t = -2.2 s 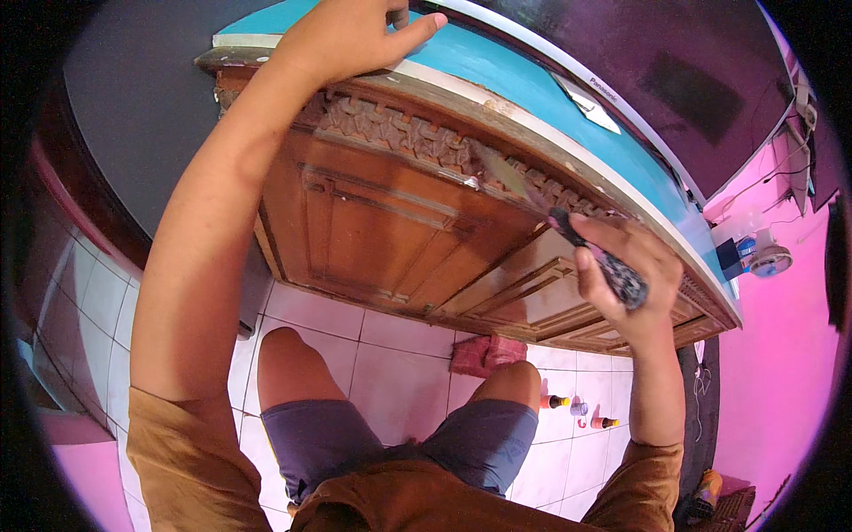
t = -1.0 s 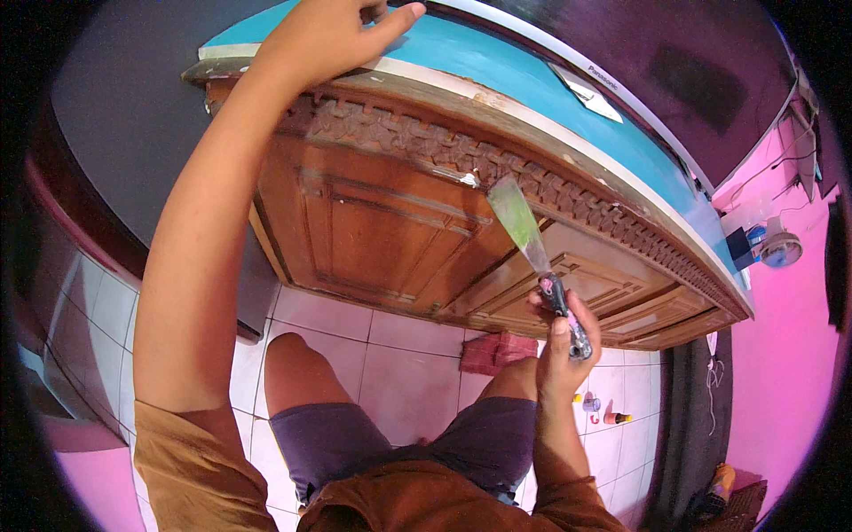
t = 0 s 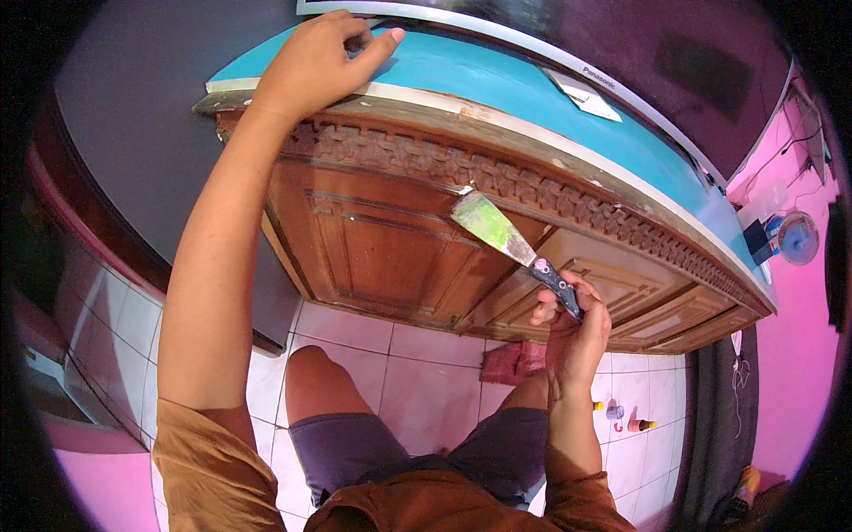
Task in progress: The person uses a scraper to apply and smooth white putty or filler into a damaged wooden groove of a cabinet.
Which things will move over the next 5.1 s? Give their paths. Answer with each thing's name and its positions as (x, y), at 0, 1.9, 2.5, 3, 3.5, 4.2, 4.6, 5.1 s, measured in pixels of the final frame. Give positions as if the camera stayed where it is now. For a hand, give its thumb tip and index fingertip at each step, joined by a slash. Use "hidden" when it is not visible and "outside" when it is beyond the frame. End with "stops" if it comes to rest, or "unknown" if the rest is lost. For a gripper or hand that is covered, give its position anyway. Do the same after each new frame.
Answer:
metal putty scraper with dark paint-stained handle: (524, 255) (526, 253) (522, 252) (538, 243) (534, 240) (522, 235) (518, 231) (548, 245)
right hand: (584, 290)/(564, 273) (588, 284)/(569, 272) (589, 281)/(571, 276) (609, 264)/(587, 258) (607, 258)/(585, 250) (591, 247)/(567, 242) (589, 242)/(566, 237) (618, 260)/(598, 258)

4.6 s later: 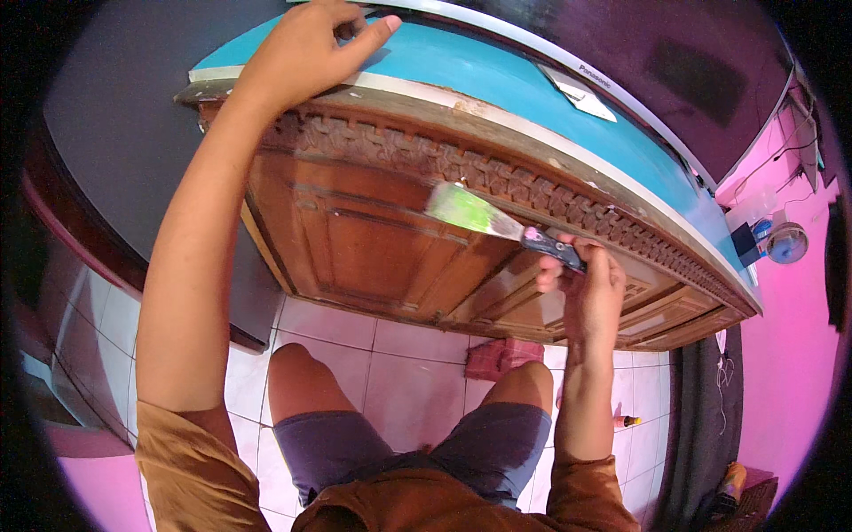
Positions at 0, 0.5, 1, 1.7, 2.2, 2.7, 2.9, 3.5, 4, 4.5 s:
metal putty scraper with dark paint-stained handle: (514, 231) (544, 246) (543, 240) (540, 237) (544, 262) (533, 253) (533, 253) (540, 266) (533, 268) (500, 260)
left hand: (395, 31)/(356, 34) (403, 23)/(363, 27) (402, 23)/(366, 27) (407, 28)/(368, 31) (400, 25)/(359, 31) (407, 17)/(362, 26) (408, 20)/(357, 35) (405, 24)/(366, 27) stops
right hand: (586, 245)/(563, 239) (614, 264)/(594, 262) (614, 255)/(590, 249) (612, 244)/(588, 242) (601, 281)/(589, 277) (592, 274)/(582, 273) (591, 274)/(581, 275) (589, 296)/(583, 291) (574, 304)/(572, 297) (541, 301)/(541, 293)

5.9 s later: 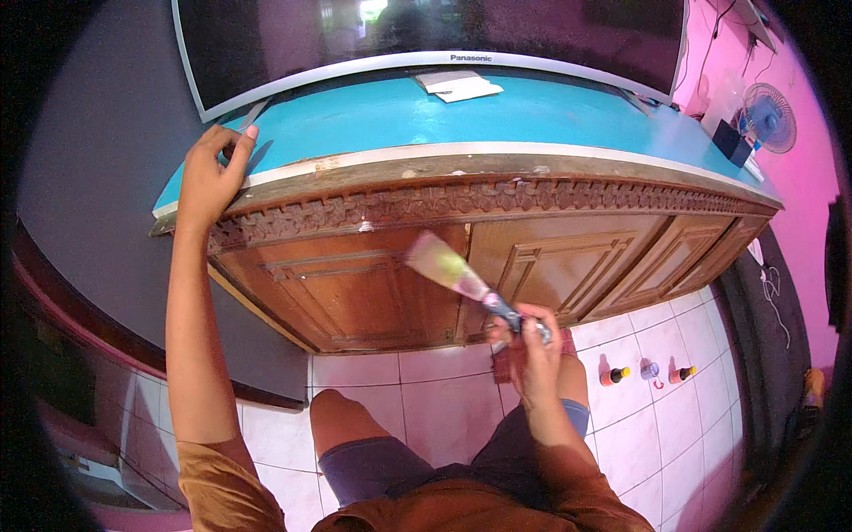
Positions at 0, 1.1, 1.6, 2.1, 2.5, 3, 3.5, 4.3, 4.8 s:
metal putty scraper with dark paint-stained handle: (481, 291) (435, 275) (359, 307) (350, 310) (358, 309) (349, 304) (343, 305) (349, 305) (355, 303)
right hand: (524, 320)/(517, 308) (470, 266)/(468, 263) (370, 324)/(368, 307) (359, 325)/(358, 308) (369, 325)/(367, 310) (360, 319)/(358, 303) (356, 321)/(353, 304) (359, 322)/(358, 304) (361, 317)/(362, 300)

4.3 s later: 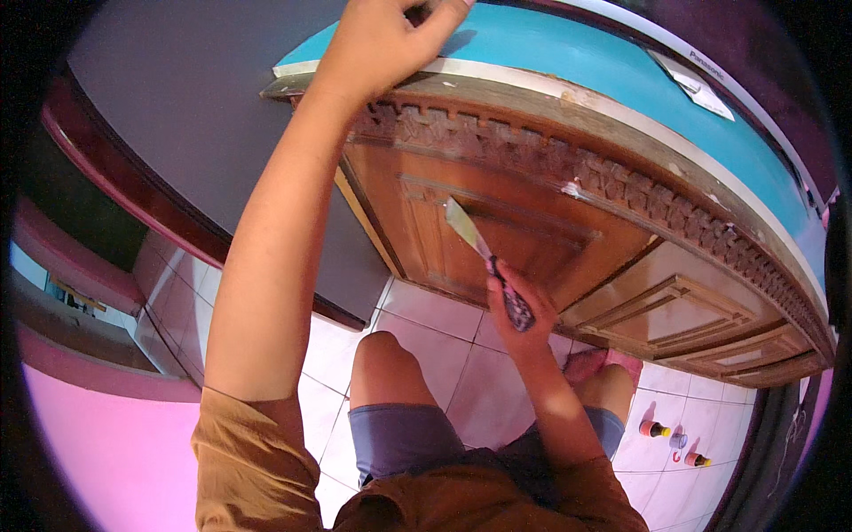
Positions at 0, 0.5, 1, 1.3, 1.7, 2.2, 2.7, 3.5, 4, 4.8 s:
metal putty scraper with dark paint-stained handle: (489, 261) (495, 261) (500, 263) (496, 261) (484, 253) (488, 251) (501, 263) (479, 260) (504, 278) (605, 280)
left hand: outside/(431, 18) outside/(431, 17) outside/(431, 19) outside/(435, 19) outside/(431, 21) outside/(430, 18) outside/(431, 16) outside/(427, 16) outside/(423, 17) (456, 7)/(422, 23)
right hand: (491, 284)/(501, 264) (495, 279)/(504, 261) (498, 282)/(507, 265) (496, 279)/(506, 263) (487, 271)/(495, 257) (496, 266)/(502, 251) (498, 284)/(509, 266) (484, 287)/(490, 265) (509, 295)/(513, 282) (606, 306)/(623, 281)

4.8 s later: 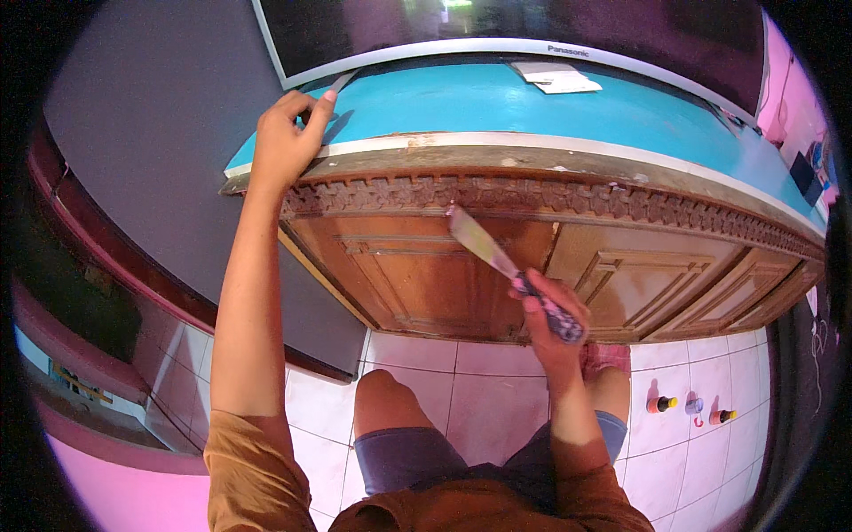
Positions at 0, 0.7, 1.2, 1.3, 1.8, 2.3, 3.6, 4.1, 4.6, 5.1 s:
metal putty scraper with dark paint-stained handle: (515, 275) (508, 276) (504, 281) (518, 278) (499, 279) (517, 276) (540, 280) (535, 257) (538, 244) (541, 243)
right hand: (524, 298)/(532, 271) (520, 299)/(524, 277) (512, 298)/(518, 277) (520, 298)/(528, 276) (507, 297)/(515, 275) (533, 283)/(531, 266) (565, 290)/(561, 272) (563, 247)/(556, 249) (561, 224)/(553, 236) (557, 220)/(551, 237)

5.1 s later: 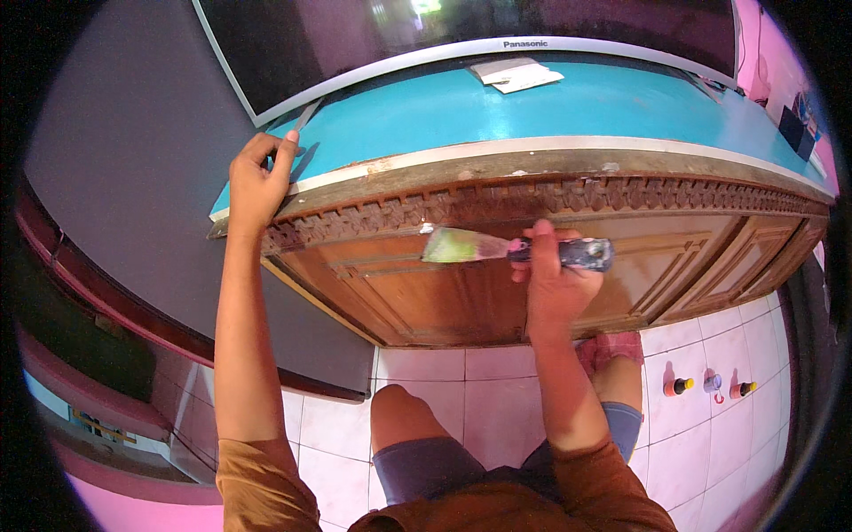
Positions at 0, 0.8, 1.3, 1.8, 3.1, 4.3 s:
metal putty scraper with dark paint-stained handle: (515, 249) (499, 251) (513, 259) (513, 247) (511, 230) (501, 229)
right hand: (528, 223)/(525, 240) (511, 227)/(510, 251) (525, 250)/(527, 244) (524, 268)/(529, 240) (525, 250)/(521, 217) (511, 250)/(505, 219)

